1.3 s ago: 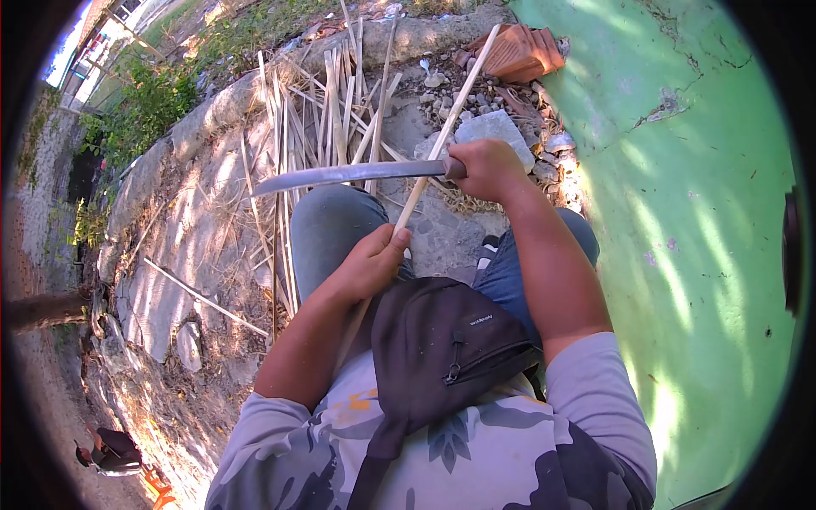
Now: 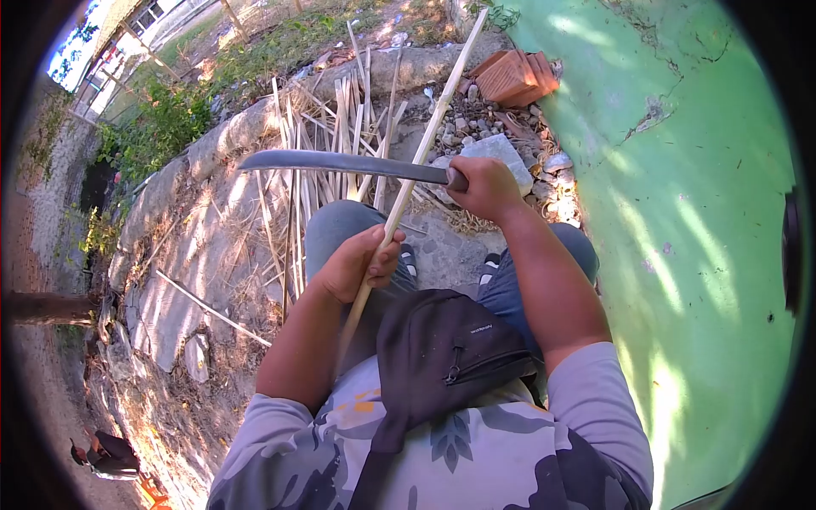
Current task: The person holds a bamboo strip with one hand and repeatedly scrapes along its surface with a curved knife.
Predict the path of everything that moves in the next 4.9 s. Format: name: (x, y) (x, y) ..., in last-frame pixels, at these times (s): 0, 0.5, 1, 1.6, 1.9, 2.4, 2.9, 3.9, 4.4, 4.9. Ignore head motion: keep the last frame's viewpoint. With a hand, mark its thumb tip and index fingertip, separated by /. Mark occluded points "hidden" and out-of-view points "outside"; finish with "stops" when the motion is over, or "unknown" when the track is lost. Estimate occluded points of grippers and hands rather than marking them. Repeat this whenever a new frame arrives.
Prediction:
curved knife: (354, 163) (357, 201) (353, 192) (365, 172) (373, 144) (404, 116) (377, 159) (359, 168) (382, 138) (418, 110)
long bamboo strip: (408, 186) (419, 198) (414, 202) (410, 206) (409, 201) (410, 201) (414, 203) stops
left hand: (381, 229)/(399, 237) (403, 231)/(412, 241) (411, 242)/(410, 240) (407, 249)/(409, 241) (405, 246)/(406, 239) (406, 249)/(409, 238) (409, 255)/(413, 241) stops
right hand: (449, 189)/(458, 181) (448, 211)/(455, 198) (445, 207)/(450, 199) (450, 201)/(454, 193) (449, 192)/(453, 187) (458, 182)/(465, 180) (459, 194)/(463, 190) (447, 196)/(451, 189) (454, 185)/(461, 181) (467, 176)/(471, 172)

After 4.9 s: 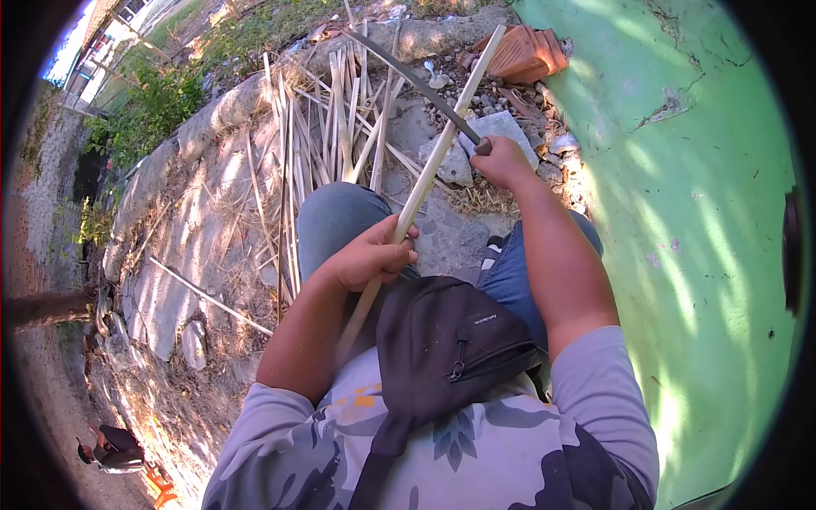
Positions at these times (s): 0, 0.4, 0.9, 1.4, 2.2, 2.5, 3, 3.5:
curved knife: (421, 85) (370, 156) (361, 149) (415, 85) (378, 119) (432, 74) (362, 160) (386, 99)
right hand: (473, 159)/(477, 154) (465, 171)/(466, 164) (459, 176)/(462, 169) (477, 155)/(483, 151) (464, 168)/(470, 162) (473, 149)/(484, 148) (461, 170)/(468, 161) (463, 161)/(471, 153)

